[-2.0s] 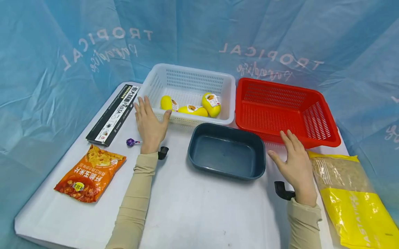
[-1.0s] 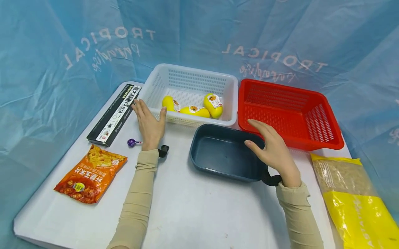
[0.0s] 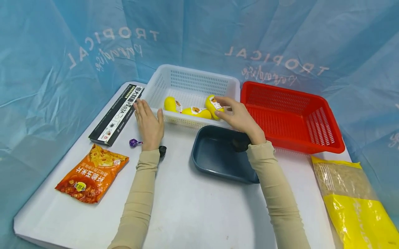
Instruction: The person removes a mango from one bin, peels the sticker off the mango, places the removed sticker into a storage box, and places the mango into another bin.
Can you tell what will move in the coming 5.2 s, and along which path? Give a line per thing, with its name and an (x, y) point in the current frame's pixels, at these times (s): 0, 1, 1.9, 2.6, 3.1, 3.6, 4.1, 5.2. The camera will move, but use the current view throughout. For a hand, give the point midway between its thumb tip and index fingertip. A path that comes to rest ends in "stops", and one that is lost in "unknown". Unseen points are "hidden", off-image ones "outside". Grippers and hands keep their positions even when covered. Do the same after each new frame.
yellow mango: (196, 113) (196, 113) (196, 113) (192, 114) (194, 113) (197, 108) (203, 105) (199, 112)
white fruit sticker: (196, 110) (196, 110) (196, 110) (194, 112) (196, 110) (199, 104) (203, 100) (203, 110)
right hand: (210, 106) (194, 105) (190, 109) (189, 113) (190, 114) (193, 109) (199, 107) (198, 113)

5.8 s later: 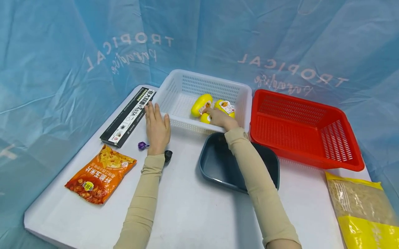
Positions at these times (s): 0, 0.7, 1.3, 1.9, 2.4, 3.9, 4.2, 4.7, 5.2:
yellow mango: (208, 118) (209, 113) (226, 107) (250, 133) (252, 153) (232, 210) (234, 209) (232, 210) (230, 212)
yellow mango: (202, 105) (195, 98) stops
white fruit sticker: (212, 115) (211, 113) (231, 105) (256, 130) (258, 151) (235, 204) (234, 201) (234, 205) (233, 211)
right hand: (201, 117) (200, 110) (219, 107) (242, 129) (245, 150) (227, 203) (231, 202) stops

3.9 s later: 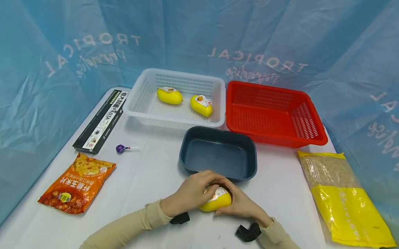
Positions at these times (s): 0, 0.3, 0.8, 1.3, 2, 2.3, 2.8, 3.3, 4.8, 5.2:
white fruit sticker: (218, 194) (217, 191) (216, 194) (215, 200) (216, 199) (216, 179) (212, 133) (208, 137) hidden (207, 148)
left hand: (217, 181) (215, 185) (215, 186) (217, 184) (218, 184) (213, 169) (205, 124) (206, 129) (211, 138) (212, 136)

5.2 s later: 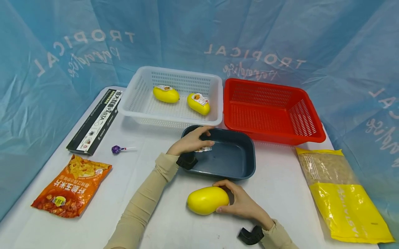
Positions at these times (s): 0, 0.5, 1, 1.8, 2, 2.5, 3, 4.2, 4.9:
yellow mango: (208, 201) (202, 201) (200, 201) (203, 209) (206, 209) (210, 212) (210, 212) (218, 194) (252, 138)
left hand: (210, 135) (211, 146) (203, 170) (203, 205) (207, 205) (208, 210) (207, 212) (215, 194) (247, 140)
right hand: (210, 196) (204, 196) (203, 197) (226, 178) (238, 158) (267, 134) (293, 130) (300, 135) unknown

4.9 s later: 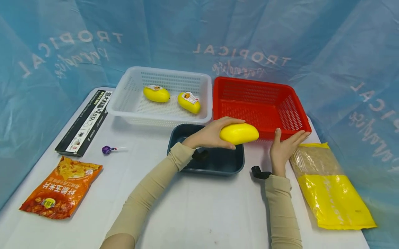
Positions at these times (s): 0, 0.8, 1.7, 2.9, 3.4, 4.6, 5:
yellow mango: (239, 133) (243, 110) (242, 109) (230, 118) stops
left hand: (235, 136) (239, 112) (240, 108) (237, 114) (241, 109) (179, 113) (158, 104)

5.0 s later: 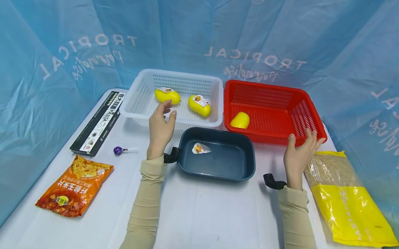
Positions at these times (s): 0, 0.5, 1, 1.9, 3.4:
left hand: (169, 107) (147, 105) (133, 106) (130, 109) unknown
right hand: (295, 131) (267, 127) (247, 127) (206, 101) (168, 85)

